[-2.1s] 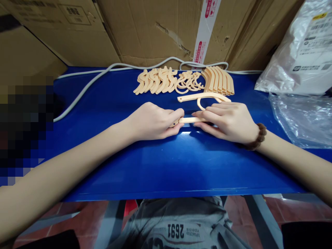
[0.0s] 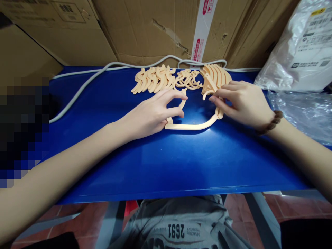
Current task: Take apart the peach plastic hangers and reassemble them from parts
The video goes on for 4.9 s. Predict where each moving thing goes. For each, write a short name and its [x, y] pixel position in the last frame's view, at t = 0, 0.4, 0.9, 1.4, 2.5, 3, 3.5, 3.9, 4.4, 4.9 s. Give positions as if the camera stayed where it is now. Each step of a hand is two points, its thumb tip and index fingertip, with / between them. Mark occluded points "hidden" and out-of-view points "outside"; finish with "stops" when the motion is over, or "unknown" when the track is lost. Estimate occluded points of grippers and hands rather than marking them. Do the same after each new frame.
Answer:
peach folding hanger: [203, 119] [203, 119] [203, 120] [202, 120] [203, 118] [203, 117] [195, 119] [192, 123] [182, 124] [174, 118]
left hand: [165, 112]/[180, 118] [170, 114]/[186, 114] [171, 114]/[192, 120] [182, 132]/[189, 125] [183, 127]/[193, 122] [184, 126]/[192, 121] [176, 113]/[180, 102] [176, 112]/[181, 105] [181, 121]/[183, 112] [171, 111]/[177, 109]
right hand: [211, 99]/[213, 103] [212, 97]/[218, 106] [212, 97]/[219, 108] [209, 101]/[213, 106] [206, 104]/[203, 103] [206, 107]/[203, 106] [200, 116]/[200, 116] [199, 124]/[197, 122] [193, 131]/[189, 129] [196, 120]/[193, 112]

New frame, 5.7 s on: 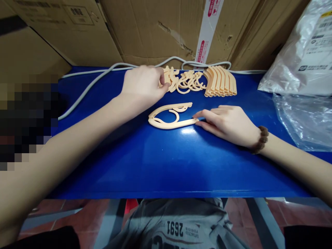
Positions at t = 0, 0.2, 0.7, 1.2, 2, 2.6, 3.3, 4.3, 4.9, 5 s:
peach folding hanger: [170, 117] [170, 117] [170, 117] [172, 116] [176, 116] [173, 116] [170, 115] [177, 117] [180, 112] [180, 112]
peach wavy hanger end piece: hidden hidden [165, 65] [198, 101] [224, 105] [203, 108] [198, 116] [203, 108] [209, 105] [208, 106]
left hand: [167, 82]/[161, 86] [169, 82]/[161, 85] [165, 75]/[160, 78] [197, 119]/[191, 125] [175, 110]/[176, 105] [172, 106]/[177, 106] [164, 103]/[167, 107] [189, 127]/[183, 123] [192, 117]/[185, 118] [192, 117]/[185, 117]
right hand: [197, 122]/[196, 117] [198, 122]/[196, 116] [199, 121]/[197, 115] [203, 120]/[190, 100] [212, 104]/[211, 102] [204, 115]/[199, 110] [200, 121]/[191, 116] [207, 110]/[197, 106] [204, 109]/[200, 112] [204, 110]/[200, 111]

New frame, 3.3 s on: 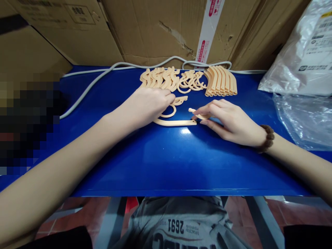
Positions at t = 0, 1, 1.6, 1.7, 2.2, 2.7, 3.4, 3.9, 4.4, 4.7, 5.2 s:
peach folding hanger: [171, 114] [178, 116] [181, 111] stops
peach wavy hanger end piece: [199, 115] [204, 107] [210, 104] [209, 105] [209, 111] [207, 112] [207, 112] [205, 114] [208, 112] [209, 113] [206, 115]
left hand: [166, 102]/[168, 107] [190, 126]/[184, 122] [193, 116]/[186, 117] [193, 116]/[186, 116] [194, 116]/[186, 116] [196, 118]/[193, 120] [196, 118]/[194, 118] [195, 118]/[193, 119] [196, 117]/[194, 114] [195, 119]/[194, 116] [196, 120]/[195, 118]
right hand: [202, 120]/[192, 115] [208, 109]/[198, 106] [206, 108]/[201, 111] [205, 109]/[201, 111] [201, 115]/[197, 116] [199, 115]/[199, 120] [200, 116]/[199, 118] [200, 117]/[202, 118] [198, 114]/[206, 122] [199, 116]/[201, 120] [200, 117]/[203, 117]

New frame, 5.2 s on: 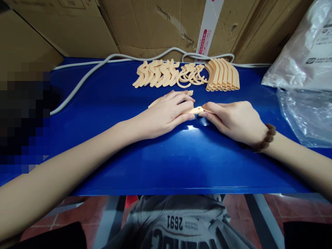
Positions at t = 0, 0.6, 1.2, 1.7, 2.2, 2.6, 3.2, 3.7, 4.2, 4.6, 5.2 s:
left hand: [196, 116]/[195, 114] [195, 115]/[193, 116] [196, 115]/[194, 113] [196, 115]/[196, 113] [195, 116]/[194, 117] [195, 116]/[194, 117] [196, 116]/[195, 116] [196, 116]/[194, 116] [195, 117]/[195, 117] [195, 118]/[195, 119] [195, 120]/[194, 121]
right hand: [200, 113]/[203, 113] [200, 113]/[204, 115] [198, 110]/[205, 116] [200, 113]/[203, 114] [201, 114]/[205, 113] [200, 113]/[204, 113] [201, 113]/[206, 113] [202, 113]/[206, 113] [200, 115]/[208, 115] [200, 117]/[210, 115] [199, 119]/[211, 119]

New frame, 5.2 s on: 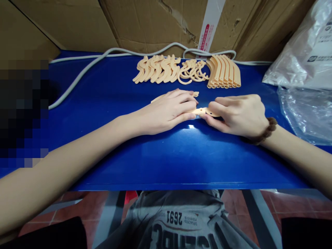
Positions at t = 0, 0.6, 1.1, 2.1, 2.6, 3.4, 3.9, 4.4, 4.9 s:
peach folding hanger: [184, 108] [185, 110] [185, 111] [182, 113] [182, 116] [185, 114] [185, 112] stops
peach wavy hanger end piece: [212, 113] [213, 116] [214, 118] [212, 123] [205, 115] [200, 126] [201, 118] [199, 111] [196, 112]
left hand: [197, 116]/[195, 117] [198, 117]/[197, 119] [198, 120]/[190, 121] [183, 106]/[188, 95] [187, 110]/[188, 97] [186, 109]/[196, 94] [189, 112]/[196, 100] [189, 114]/[198, 100] [182, 101]/[195, 97]
right hand: [200, 115]/[212, 116] [197, 122]/[214, 121] [197, 126]/[215, 122] [198, 137]/[201, 118] [197, 146]/[205, 121] [201, 133]/[194, 130] [204, 123]/[195, 121] [202, 116]/[196, 116] [205, 113]/[201, 108]

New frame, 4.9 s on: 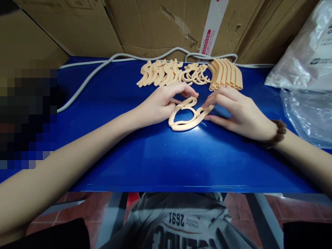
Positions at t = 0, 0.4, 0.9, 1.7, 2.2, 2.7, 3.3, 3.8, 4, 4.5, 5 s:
peach folding hanger: [188, 115] [193, 120] [193, 113] [195, 106] [169, 100] [158, 101] [154, 96] stops
peach wavy hanger end piece: [198, 115] [198, 111] [186, 102] [187, 97] [157, 91] [149, 94] [147, 89] stops
peach curved hanger arm: [239, 73] [239, 73] [239, 73] [239, 73] [239, 73] [239, 73] [239, 73] [239, 73] [239, 73] [239, 73] [248, 78]
left hand: [184, 105]/[197, 100] [181, 120]/[202, 103] [190, 125]/[198, 97] [191, 122]/[201, 91] [170, 112]/[170, 93] [156, 113]/[159, 92] [155, 103]/[155, 89] [135, 68]/[150, 71] [159, 84]/[170, 83] [194, 119]/[201, 111] [191, 121]/[201, 111]
right hand: [207, 116]/[203, 111] [202, 122]/[202, 111] [203, 114]/[204, 102] [207, 105]/[218, 114] [207, 105]/[203, 105] [205, 110]/[201, 108] [205, 112]/[201, 111] [204, 112]/[202, 113] [205, 112]/[203, 113] [250, 81]/[244, 76] [251, 89]/[253, 95]

